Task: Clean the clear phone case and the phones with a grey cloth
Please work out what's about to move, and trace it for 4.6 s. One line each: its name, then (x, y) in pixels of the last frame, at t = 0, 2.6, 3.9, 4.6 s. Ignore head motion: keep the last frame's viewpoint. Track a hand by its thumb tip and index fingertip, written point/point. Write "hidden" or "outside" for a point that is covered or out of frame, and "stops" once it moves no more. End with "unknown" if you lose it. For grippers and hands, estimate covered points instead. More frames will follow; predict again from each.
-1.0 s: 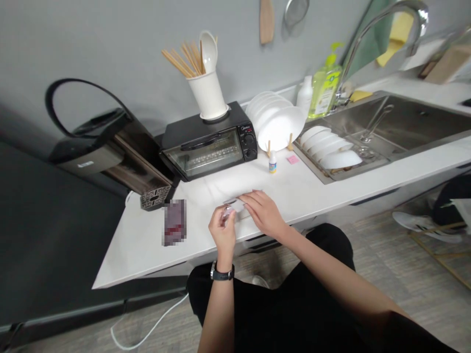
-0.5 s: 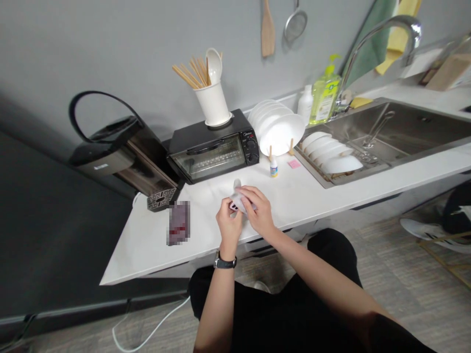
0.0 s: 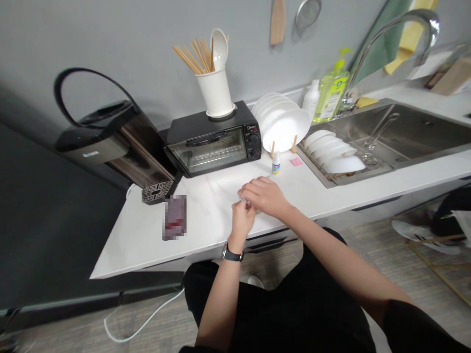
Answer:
black-screen smartphone: (245, 201) (252, 211) (247, 208) (253, 203)
grey cloth: hidden (253, 189) (254, 196) (239, 210)
left hand: (254, 202)/(254, 208) (249, 186)/(268, 199) (251, 220)/(240, 203) (249, 220)/(242, 204)
right hand: (243, 196)/(241, 199) (253, 192)/(247, 185) (265, 207)/(252, 200) (246, 227)/(239, 206)

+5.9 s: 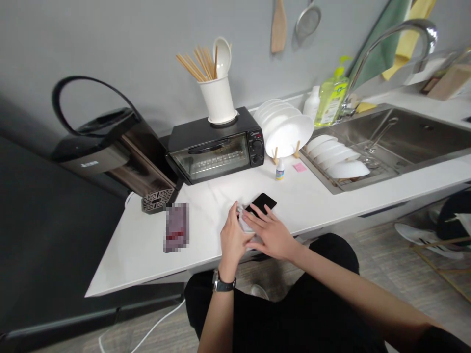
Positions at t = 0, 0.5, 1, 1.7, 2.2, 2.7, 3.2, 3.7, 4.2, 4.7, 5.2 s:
grey cloth: (245, 220) (249, 218) (259, 214) (246, 216) (244, 218) (246, 218) (247, 218) (253, 216) (264, 214) (267, 209) (270, 207)
right hand: (246, 241)/(243, 213) (251, 235)/(247, 210) (258, 233)/(254, 208) (245, 235)/(246, 209) (243, 239)/(241, 213) (246, 241)/(244, 214) (247, 241)/(246, 215) (253, 236)/(251, 213) (261, 231)/(260, 208) (262, 226)/(262, 205) (260, 224)/(261, 202)

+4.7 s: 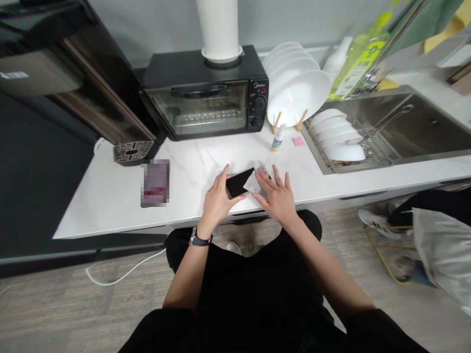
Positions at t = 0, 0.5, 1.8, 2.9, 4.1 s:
grey cloth: (256, 179) (259, 178) (256, 183) (230, 183) (258, 180)
right hand: (248, 195)/(251, 174) (246, 193)/(251, 171) (242, 199)/(246, 177) (226, 202)/(231, 179) (248, 198)/(249, 177)

